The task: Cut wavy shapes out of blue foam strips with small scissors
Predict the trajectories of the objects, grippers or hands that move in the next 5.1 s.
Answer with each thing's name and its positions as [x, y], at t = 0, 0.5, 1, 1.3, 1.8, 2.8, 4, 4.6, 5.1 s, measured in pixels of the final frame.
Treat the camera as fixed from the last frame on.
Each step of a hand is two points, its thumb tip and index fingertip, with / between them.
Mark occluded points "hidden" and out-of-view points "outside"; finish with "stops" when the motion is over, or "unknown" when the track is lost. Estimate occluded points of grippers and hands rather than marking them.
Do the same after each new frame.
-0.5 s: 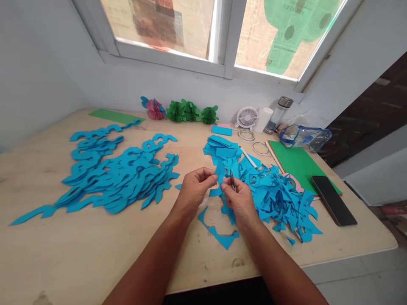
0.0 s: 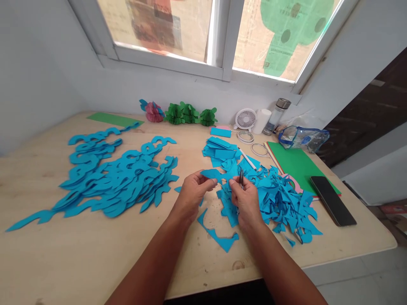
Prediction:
small dark scissors: [241, 181] [244, 180] [238, 188] [224, 190] [225, 193] [225, 193] [225, 191] [224, 191] [225, 193]
left hand: [218, 181]/[218, 178] [220, 178]/[217, 175] [214, 173]/[207, 172] [216, 174]/[211, 176] [222, 177]/[218, 181] [222, 179]/[217, 183] [219, 179]/[216, 182] [220, 177]/[214, 179] [222, 182]/[218, 186]
right hand: [230, 179]/[233, 181] [233, 176]/[236, 179] [242, 173]/[230, 181] [222, 180]/[216, 192] stops

